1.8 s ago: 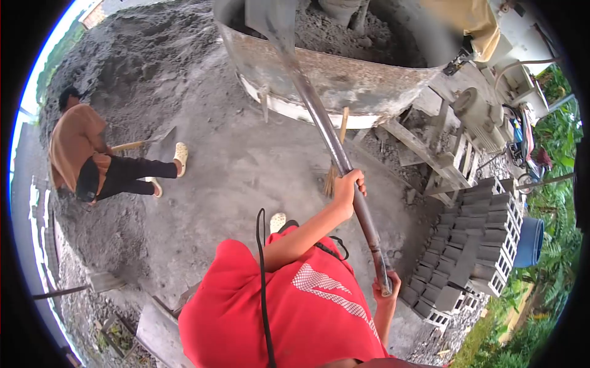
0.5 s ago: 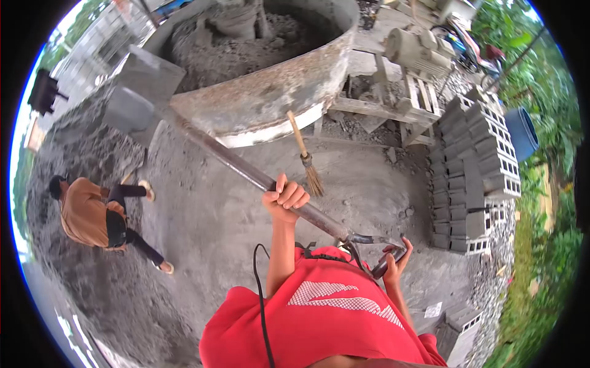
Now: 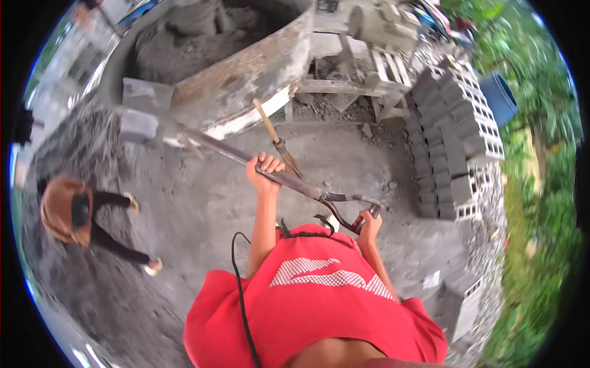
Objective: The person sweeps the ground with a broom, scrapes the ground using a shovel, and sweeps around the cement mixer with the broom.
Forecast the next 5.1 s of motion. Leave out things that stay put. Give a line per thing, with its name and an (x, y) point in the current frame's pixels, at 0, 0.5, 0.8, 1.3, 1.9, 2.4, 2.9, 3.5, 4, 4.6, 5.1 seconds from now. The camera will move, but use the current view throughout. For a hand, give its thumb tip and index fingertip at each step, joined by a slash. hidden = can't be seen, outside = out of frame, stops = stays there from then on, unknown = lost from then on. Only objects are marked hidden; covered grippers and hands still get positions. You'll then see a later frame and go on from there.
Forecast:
metal shovel with D-handle: (242, 158) (273, 220) (275, 207) (253, 194) (257, 194) (248, 195) (247, 209) (247, 167) (239, 150) stops
stick broom with wooden handle: (277, 141) (277, 141) (277, 141) (277, 141) (277, 141) (277, 141) (277, 141) (277, 141) (277, 141) (279, 144) (343, 163)
left hand: (256, 157)/(263, 160) (245, 205)/(254, 207) (266, 201)/(269, 201) (250, 193)/(255, 192) (254, 188)/(261, 186) (243, 189)/(252, 187) (248, 201)/(254, 195) (226, 150)/(231, 144) (216, 128)/(225, 123) (234, 201)/(237, 201) (323, 165)/(330, 174)
right hand: (364, 211)/(365, 212) (295, 241)/(294, 234) (284, 223)/(282, 215) (266, 203)/(260, 192) unknown

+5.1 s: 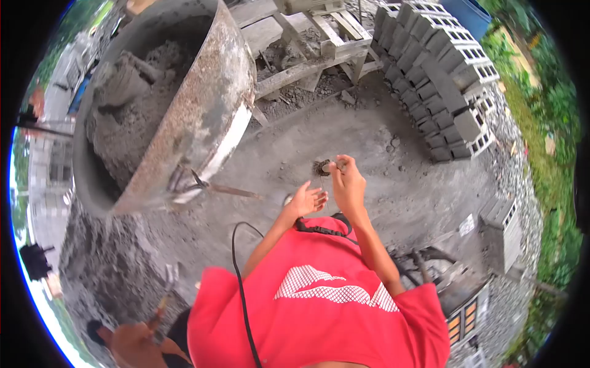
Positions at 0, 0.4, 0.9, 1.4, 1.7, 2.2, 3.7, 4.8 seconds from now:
stick broom with wooden handle: (330, 167) (379, 145) (345, 121) (352, 115) (351, 79) (373, 69) (384, 47) (351, 55)
left hand: (309, 181)/(321, 187) (350, 108)/(360, 113) (319, 85)/(323, 90) (320, 76)/(325, 82) (331, 48)/(338, 51) (355, 33)/(360, 39) (349, 14)/(348, 22) (337, 25)/(336, 32)
right hand: (336, 167)/(343, 162) (456, 212)/(451, 191) (370, 114)/(363, 104) (382, 80)/(369, 75) (375, 60)/(362, 52) (386, 50)/(375, 43) outside outside/(401, 13)

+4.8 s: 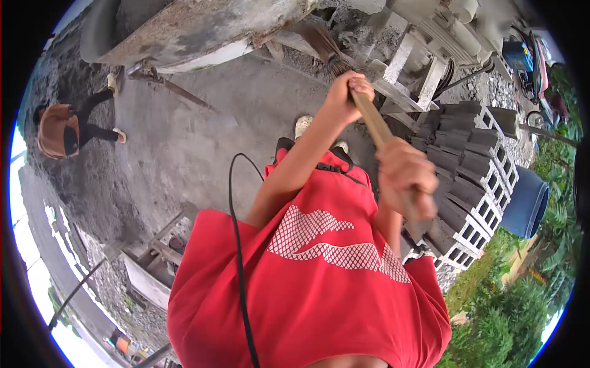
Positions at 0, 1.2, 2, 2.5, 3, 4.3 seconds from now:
stick broom with wooden handle: (365, 106) (380, 97) (370, 116) (366, 103) (328, 100) (334, 82)
left hand: (356, 75)/(345, 81) (382, 90)/(370, 93) (385, 119)/(372, 118) (382, 105)/(368, 105) (350, 100)/(337, 102) (342, 74)/(331, 79)
right hand: (430, 197)/(395, 180) (481, 217)/(444, 199) (413, 231)/(378, 205) (417, 242)/(375, 212) (393, 237)/(353, 219) (411, 133)/(367, 142)

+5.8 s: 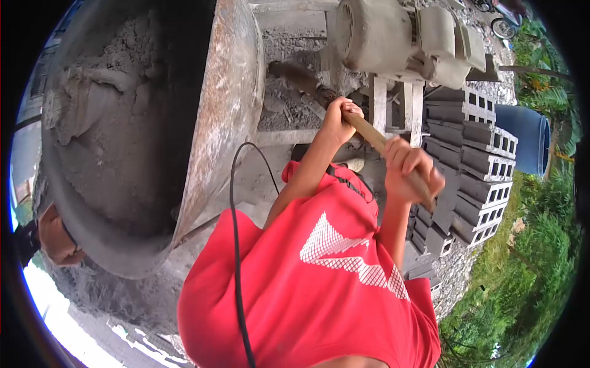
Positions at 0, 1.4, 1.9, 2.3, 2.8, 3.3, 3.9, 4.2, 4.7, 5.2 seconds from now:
stick broom with wooden handle: (353, 120) (352, 138) (343, 141) (336, 133) (332, 117) (330, 126) (332, 133) (320, 131) (318, 138) (319, 141)
left hand: (350, 96)/(342, 105) (348, 112)/(342, 117) (332, 123)/(327, 126) (336, 112)/(329, 117) (331, 97)/(326, 101) (329, 102)/(324, 107) (331, 109)/(325, 114) (324, 108)/(319, 113) (322, 120)/(319, 123) (319, 121)/(316, 124)
right hand: (433, 178)/(405, 175) (437, 193)/(401, 182) (427, 167)/(401, 166) (390, 170)/(371, 171) (370, 154)/(357, 153) (377, 161)/(362, 159) (398, 206)/(370, 190) (354, 161)/(344, 161) (375, 160)/(354, 160) (371, 158)/(351, 159)

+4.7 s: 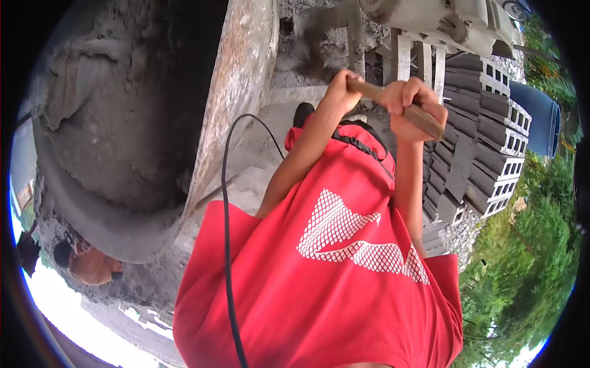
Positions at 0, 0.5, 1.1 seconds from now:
stick broom with wooden handle: (358, 86) (358, 90) (375, 85)
left hand: (353, 71)/(349, 74) (349, 73)/(346, 76) (364, 63)/(359, 66)
right hand: (441, 111)/(413, 110) (436, 108)/(409, 109) (460, 132)/(431, 125)

